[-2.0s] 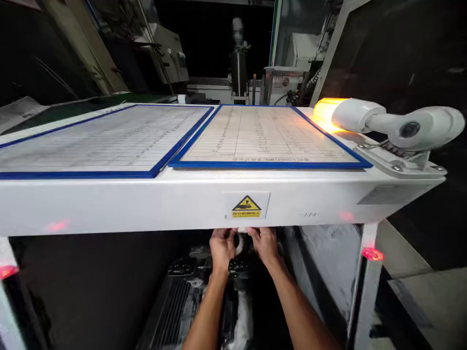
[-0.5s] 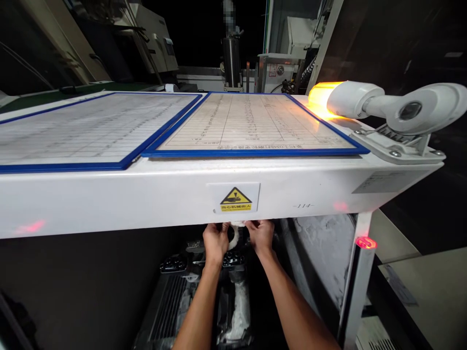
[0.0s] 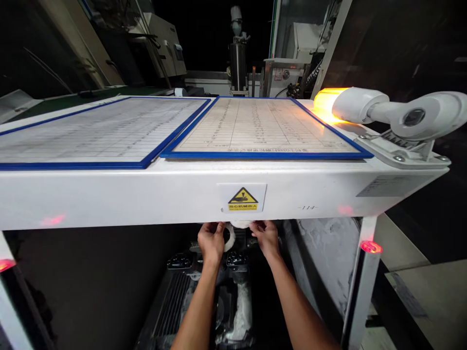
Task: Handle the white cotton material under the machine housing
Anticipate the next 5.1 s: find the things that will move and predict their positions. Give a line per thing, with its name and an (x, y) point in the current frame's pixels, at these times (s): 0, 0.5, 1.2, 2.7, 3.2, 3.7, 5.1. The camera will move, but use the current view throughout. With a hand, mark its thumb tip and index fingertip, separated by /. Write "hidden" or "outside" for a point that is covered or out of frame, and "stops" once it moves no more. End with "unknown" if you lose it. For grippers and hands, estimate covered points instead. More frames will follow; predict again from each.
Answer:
white cotton pad: (231, 238) (237, 242) (241, 246) (228, 248) (214, 239) (202, 234) (205, 230)
left hand: (225, 220)/(223, 220) (235, 223)/(235, 226) (246, 230)/(249, 226) (218, 227)/(220, 228) unknown
right hand: (251, 222)/(254, 220) (253, 217)/(246, 219) (250, 209)/(238, 210) (237, 244)/(228, 235) (219, 244)/(214, 232) (206, 236)/(206, 229) (215, 226)/(215, 217)

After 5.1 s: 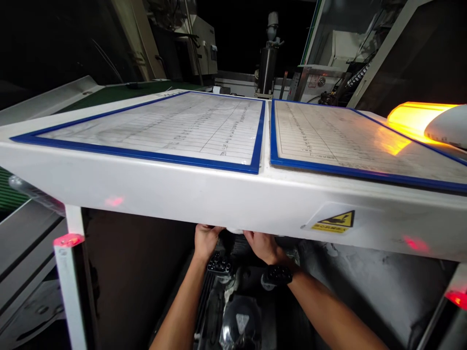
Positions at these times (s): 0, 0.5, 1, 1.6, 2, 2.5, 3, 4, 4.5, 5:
left hand: (226, 223)/(226, 219) (227, 229)/(229, 236) unknown
right hand: (244, 227)/(243, 218) (243, 243)/(239, 248) (244, 233)/(233, 232) (249, 231)/(238, 228) (247, 234)/(237, 230) (246, 235)/(236, 234) (247, 242)/(235, 238) (244, 234)/(234, 230) (243, 238)/(232, 235) (247, 229)/(234, 229)

